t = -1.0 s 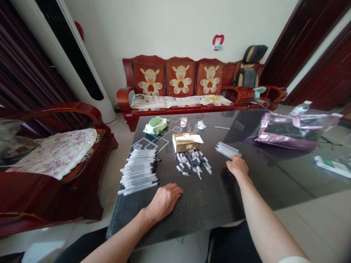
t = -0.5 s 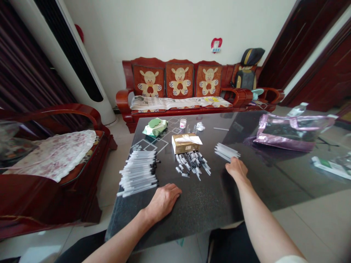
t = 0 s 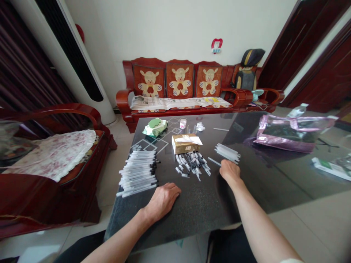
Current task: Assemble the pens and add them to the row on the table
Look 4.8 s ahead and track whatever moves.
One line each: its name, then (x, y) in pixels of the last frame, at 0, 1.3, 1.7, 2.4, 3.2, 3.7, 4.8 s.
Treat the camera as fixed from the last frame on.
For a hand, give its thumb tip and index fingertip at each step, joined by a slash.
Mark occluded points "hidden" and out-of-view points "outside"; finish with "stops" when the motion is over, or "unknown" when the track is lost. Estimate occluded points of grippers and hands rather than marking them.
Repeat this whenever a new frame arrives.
translucent pen barrel: (216, 162) (167, 177) (166, 177) (168, 179) (160, 170) (157, 169) (171, 181)
thin pen refill: hidden hidden hidden (199, 174) (196, 185) (194, 189) (184, 190)
left hand: (178, 192)/(182, 195) (169, 175)/(170, 174) (169, 175)/(170, 174) (171, 177)/(172, 176) (161, 169)/(162, 166) (157, 167)/(159, 163) (173, 178)/(174, 178)
right hand: (224, 168)/(223, 168) (186, 179)/(185, 179) (189, 178)/(188, 177) (200, 176)/(201, 178) (197, 185)/(198, 186) (196, 191)/(197, 191) (184, 193)/(186, 191)

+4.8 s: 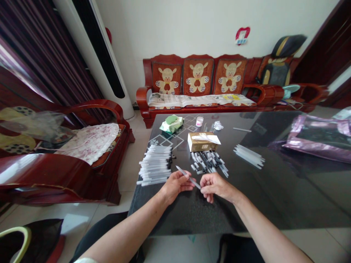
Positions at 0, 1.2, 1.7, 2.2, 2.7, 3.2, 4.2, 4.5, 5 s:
translucent pen barrel: (188, 177) (186, 175) (185, 173) stops
left hand: (190, 175)/(190, 175) (188, 173)/(188, 173) (186, 171)/(187, 171) (186, 171)/(186, 171) (185, 170)/(185, 170) stops
right hand: (201, 191)/(202, 189) (215, 169)/(215, 171) (206, 173)/(201, 169) (211, 173)/(211, 171) (202, 174)/(200, 174) (201, 177)/(200, 174) (203, 176)/(201, 174) (203, 175)/(200, 173) (201, 177)/(199, 176)

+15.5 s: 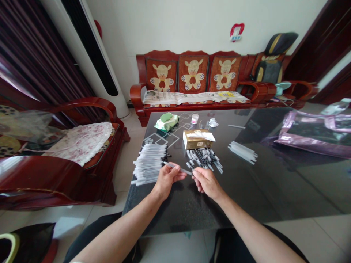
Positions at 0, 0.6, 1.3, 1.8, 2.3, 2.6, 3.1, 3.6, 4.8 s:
right hand: (194, 171)/(193, 179) (193, 175)/(194, 181) (195, 171)/(193, 177) (195, 170)/(193, 180) (193, 175)/(193, 182) (195, 170)/(193, 180) (193, 175)/(192, 178) (194, 170)/(191, 180) (217, 158)/(214, 163)

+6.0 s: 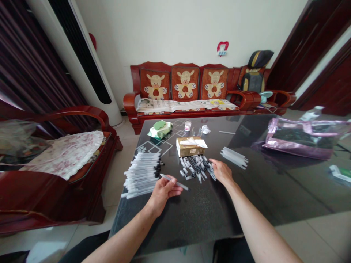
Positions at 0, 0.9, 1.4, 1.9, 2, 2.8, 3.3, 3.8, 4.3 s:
translucent pen barrel: (174, 182) (172, 180) (179, 188) (181, 190) (180, 190) (183, 186) (184, 186) (184, 186) (182, 190)
clear pen cap with black clip: (212, 174) (212, 174) (202, 175) (197, 176) (197, 176) (196, 177) (195, 179) (194, 179) (188, 174)
left hand: (176, 179)/(175, 181) (173, 175)/(174, 180) (180, 183)/(186, 189) (183, 186)/(188, 188) (183, 186)/(186, 187) (183, 187)/(186, 186) (183, 188)/(186, 188) stops
right hand: (214, 164)/(210, 160) (209, 169)/(209, 171) (200, 175)/(200, 176) (195, 175)/(193, 175) (194, 177)/(193, 174) (196, 179)/(193, 178) (195, 180)/(191, 180) (196, 179)/(189, 176) (190, 183)/(184, 178)

